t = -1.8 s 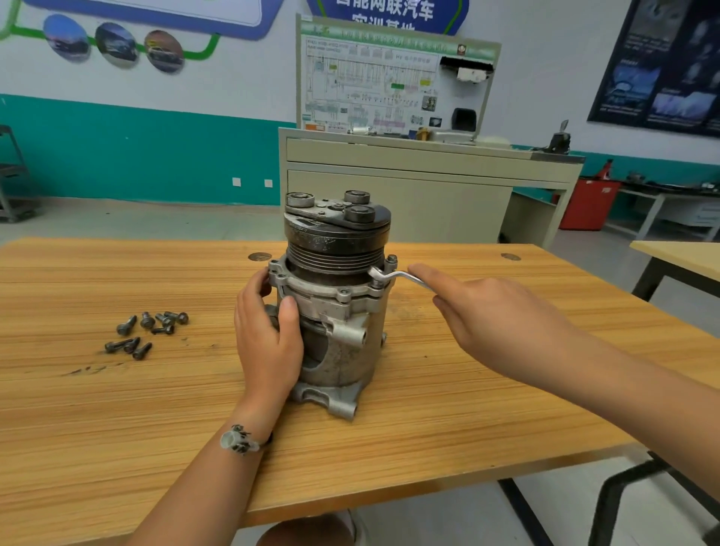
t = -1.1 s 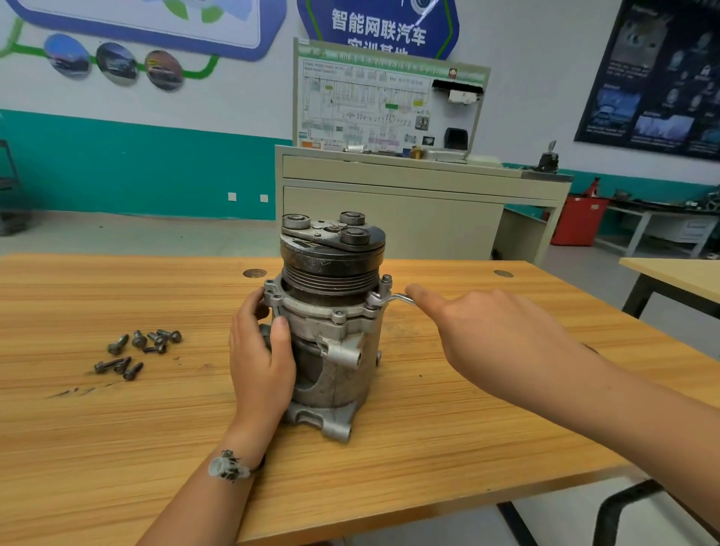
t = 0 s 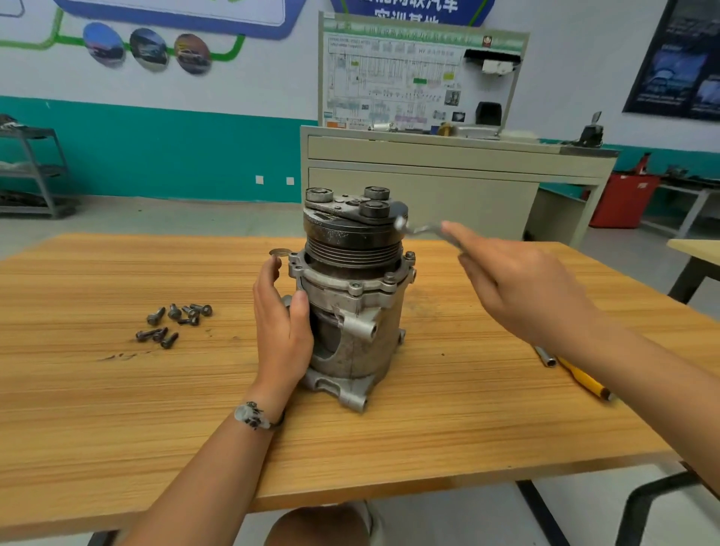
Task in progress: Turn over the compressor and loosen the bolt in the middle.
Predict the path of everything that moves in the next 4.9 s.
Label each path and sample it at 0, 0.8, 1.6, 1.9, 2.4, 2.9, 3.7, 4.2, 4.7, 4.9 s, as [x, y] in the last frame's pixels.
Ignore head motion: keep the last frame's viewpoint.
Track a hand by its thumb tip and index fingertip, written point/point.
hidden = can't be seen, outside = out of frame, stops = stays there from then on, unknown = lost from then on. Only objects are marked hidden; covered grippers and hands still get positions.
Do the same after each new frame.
metal compressor with black pulley: [352, 298] [355, 296] [342, 289] [334, 288] [349, 287] stops
silver offset ring wrench: [441, 233] [429, 264] [397, 269] [370, 274] [469, 205] [440, 263] [423, 263] [429, 255] [467, 209] [445, 265]
left hand: [298, 289]/[272, 252] [400, 320]/[304, 239] [257, 261]/[248, 219] [246, 230]/[218, 196] [358, 307]/[287, 236] [333, 308]/[265, 236] [318, 299]/[283, 340] [312, 299]/[291, 342] stops
right hand: [459, 259]/[440, 221] [465, 267]/[432, 244] [431, 277]/[391, 239] [408, 287]/[366, 237] [459, 240]/[451, 213] [453, 265]/[428, 245] [473, 275]/[428, 240] [468, 250]/[418, 225] [462, 234]/[454, 213] [459, 278]/[436, 250]

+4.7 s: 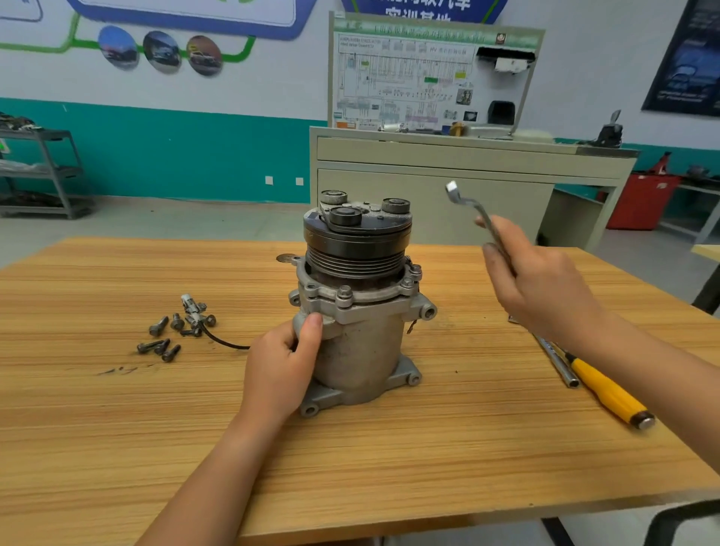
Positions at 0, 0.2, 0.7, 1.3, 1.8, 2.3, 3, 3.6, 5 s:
silver offset ring wrench: [486, 221] [462, 282] [441, 280] [479, 207] [464, 271] [457, 273] [431, 256] [461, 279] [457, 279]
left hand: [317, 318]/[298, 358] [315, 318]/[301, 359] [317, 317]/[300, 358] [316, 318]/[297, 361] [316, 319]/[300, 361] [294, 299]/[302, 351] [291, 300]/[301, 349] [289, 300]/[302, 348] [297, 299]/[303, 351]
right hand: [481, 248]/[472, 224] [477, 296]/[452, 265] [479, 283]/[467, 270] [470, 237]/[460, 226] [478, 277]/[453, 255] [495, 283]/[463, 260] [458, 252]/[441, 245] [498, 297]/[454, 247] [492, 290]/[456, 260]

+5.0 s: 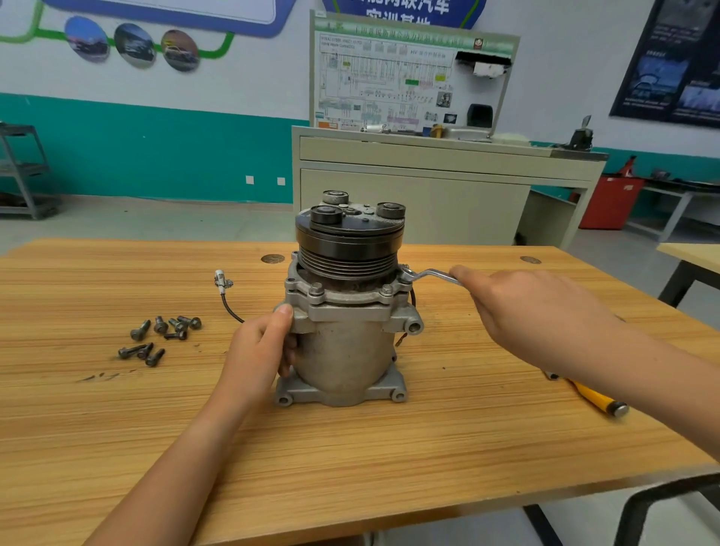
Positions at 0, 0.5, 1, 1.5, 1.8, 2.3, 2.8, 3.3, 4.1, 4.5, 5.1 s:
silver offset ring wrench: [446, 277] [446, 265] [484, 222] [456, 283] [444, 278] [437, 274] [444, 274] [416, 254] [436, 278] [439, 276] [432, 258]
right hand: [479, 287]/[444, 258] [479, 267]/[461, 259] [477, 245]/[473, 236] [476, 296]/[452, 272] [489, 298]/[451, 263] [490, 285]/[436, 239] [459, 293]/[437, 248] [443, 253]/[421, 240] [480, 290]/[443, 258] [456, 286]/[441, 261] [473, 261]/[446, 248]

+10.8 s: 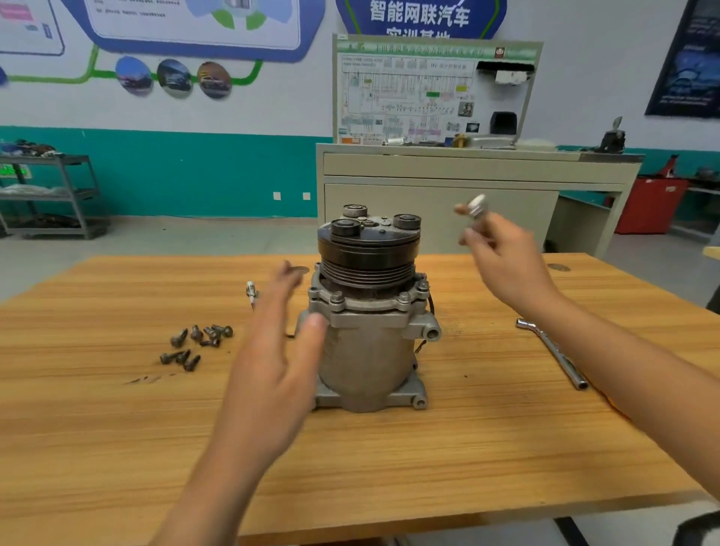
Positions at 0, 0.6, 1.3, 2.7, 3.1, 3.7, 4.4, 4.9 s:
silver offset ring wrench: hidden [453, 279] [453, 278] [440, 281] [453, 264] [473, 272] [455, 267] [495, 214]

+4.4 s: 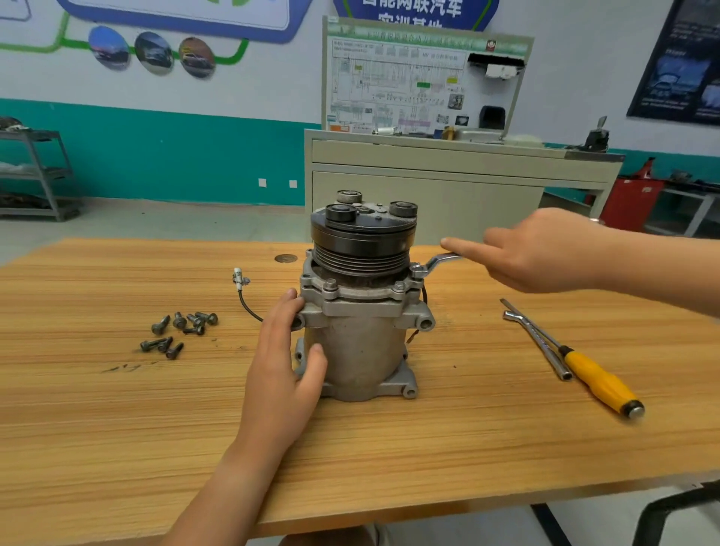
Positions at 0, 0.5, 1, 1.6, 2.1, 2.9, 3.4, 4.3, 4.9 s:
silver offset ring wrench: [450, 257] [492, 203] [444, 271] [421, 252] [458, 275] [425, 250] [466, 261] [433, 253] [467, 256]
right hand: [478, 261]/[435, 226] [487, 229]/[479, 190] [497, 286]/[452, 243] [431, 248]/[412, 237] [493, 294]/[454, 247] [454, 242]/[435, 238] [494, 274]/[482, 268] [462, 249]/[438, 239] [480, 267]/[458, 232]

